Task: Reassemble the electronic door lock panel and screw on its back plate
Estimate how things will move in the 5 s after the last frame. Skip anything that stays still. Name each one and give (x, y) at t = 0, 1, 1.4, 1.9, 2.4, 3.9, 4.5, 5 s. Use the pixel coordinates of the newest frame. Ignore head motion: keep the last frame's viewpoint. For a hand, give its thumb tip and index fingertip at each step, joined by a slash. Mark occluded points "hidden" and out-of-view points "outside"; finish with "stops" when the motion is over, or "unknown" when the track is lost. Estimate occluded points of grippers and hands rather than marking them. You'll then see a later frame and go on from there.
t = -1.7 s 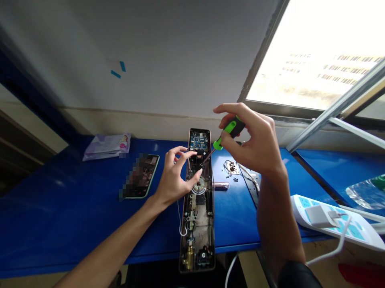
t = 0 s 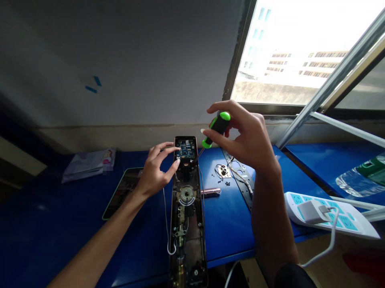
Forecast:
green and black screwdriver: (213, 134) (194, 145) (194, 150) (198, 150) (201, 148) (203, 148) (203, 147) (215, 137)
left hand: (178, 160)/(180, 151) (187, 179)/(192, 164) (186, 180)/(186, 159) (186, 181)/(187, 161) (186, 181)/(184, 157) (170, 163)/(168, 150) (185, 176)/(188, 163) (200, 169)/(201, 163)
right hand: (206, 133)/(205, 117) (186, 143)/(190, 138) (186, 141)/(178, 137) (194, 141)/(181, 129) (200, 147)/(181, 127) (203, 144)/(183, 127) (192, 143)/(186, 135) (217, 133)/(206, 120)

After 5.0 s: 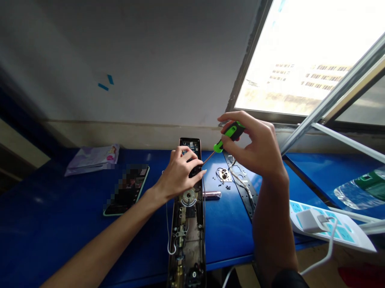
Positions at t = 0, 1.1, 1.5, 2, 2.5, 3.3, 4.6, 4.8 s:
green and black screwdriver: (224, 141) (242, 144) (210, 134) (181, 145) (182, 145) (190, 151) (185, 156) (187, 151)
left hand: (204, 171)/(204, 165) (215, 165)/(222, 168) (170, 161)/(181, 156) (173, 176)/(184, 163) (173, 177)/(184, 164) (184, 177)/(182, 157) stops
right hand: (226, 138)/(216, 124) (242, 140)/(235, 130) (205, 134)/(210, 112) (174, 145)/(172, 126) (174, 145)/(175, 127) (174, 132)/(196, 146) (185, 150)/(160, 138) (185, 145)/(172, 142)

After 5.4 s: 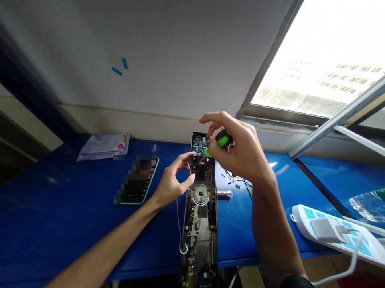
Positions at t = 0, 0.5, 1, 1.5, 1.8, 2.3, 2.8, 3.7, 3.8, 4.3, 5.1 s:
green and black screwdriver: (214, 146) (212, 146) (213, 149) (216, 148) (215, 144) (216, 142) (248, 132) (270, 143) (270, 143) (233, 133) (223, 135)
left hand: (195, 175)/(195, 154) (195, 171)/(192, 149) (189, 161)/(190, 149) (189, 162)/(189, 151) (189, 162)/(189, 150) (186, 162)/(189, 151) (212, 161)/(211, 159) (227, 168)/(232, 172) (227, 162)/(233, 167) (197, 158)/(209, 150) (200, 165)/(210, 154)
right hand: (213, 142)/(198, 127) (209, 146)/(201, 136) (206, 141)/(202, 137) (209, 140)/(201, 135) (206, 144)/(200, 135) (215, 141)/(201, 123) (248, 131)/(242, 109) (270, 139)/(260, 124) (270, 138)/(261, 122) (226, 131)/(223, 112) (217, 132)/(214, 116)

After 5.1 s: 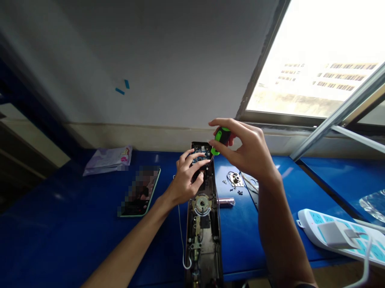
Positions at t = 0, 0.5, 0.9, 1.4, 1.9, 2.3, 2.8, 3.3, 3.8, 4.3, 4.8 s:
green and black screwdriver: (218, 144) (221, 144) (221, 147) (224, 147) (224, 146) (226, 148) stops
left hand: (200, 173)/(210, 162) (203, 171)/(199, 149) (206, 173)/(202, 153) (207, 174)/(204, 153) stops
right hand: (213, 142)/(209, 127) (207, 134)/(217, 135) (220, 136)/(205, 126) (225, 139)/(209, 119) (222, 144)/(208, 122) (226, 145)/(208, 122) (224, 143)/(212, 128) (223, 145)/(211, 131) (219, 142)/(212, 134) stops

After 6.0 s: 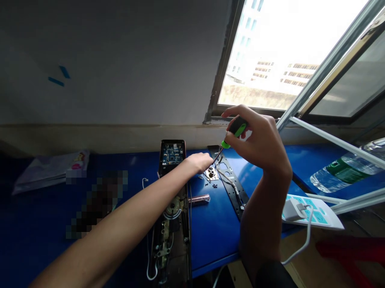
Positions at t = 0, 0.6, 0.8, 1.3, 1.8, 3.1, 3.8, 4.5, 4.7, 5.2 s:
green and black screwdriver: (229, 138) (223, 138) (206, 133) (156, 141) (160, 146) (164, 151) (161, 150) (162, 147) stops
left hand: (205, 173)/(206, 172) (196, 159)/(202, 160) (171, 156)/(175, 147) (164, 178)/(166, 162) (164, 178)/(167, 162) (165, 179)/(158, 154) (165, 178)/(159, 153) (166, 178)/(160, 154) (166, 178)/(161, 154) (167, 178)/(162, 158)
right hand: (230, 136)/(221, 121) (223, 135)/(214, 117) (199, 133)/(202, 106) (149, 142)/(145, 120) (142, 146)/(151, 137) (153, 140)/(147, 133) (160, 144)/(138, 127) (150, 138)/(143, 134) (160, 142)/(138, 129) (162, 144)/(146, 131)

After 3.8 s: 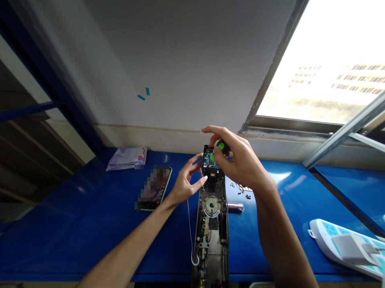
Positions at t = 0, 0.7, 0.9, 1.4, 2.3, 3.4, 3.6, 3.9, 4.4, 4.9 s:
right hand: (217, 147)/(203, 132) (210, 141)/(205, 137) (216, 145)/(202, 134) (218, 147)/(207, 135) (222, 146)/(211, 134) (219, 146)/(208, 135) (219, 149)/(208, 135) (222, 150)/(208, 133) (222, 150)/(209, 134) (216, 150)/(209, 136)

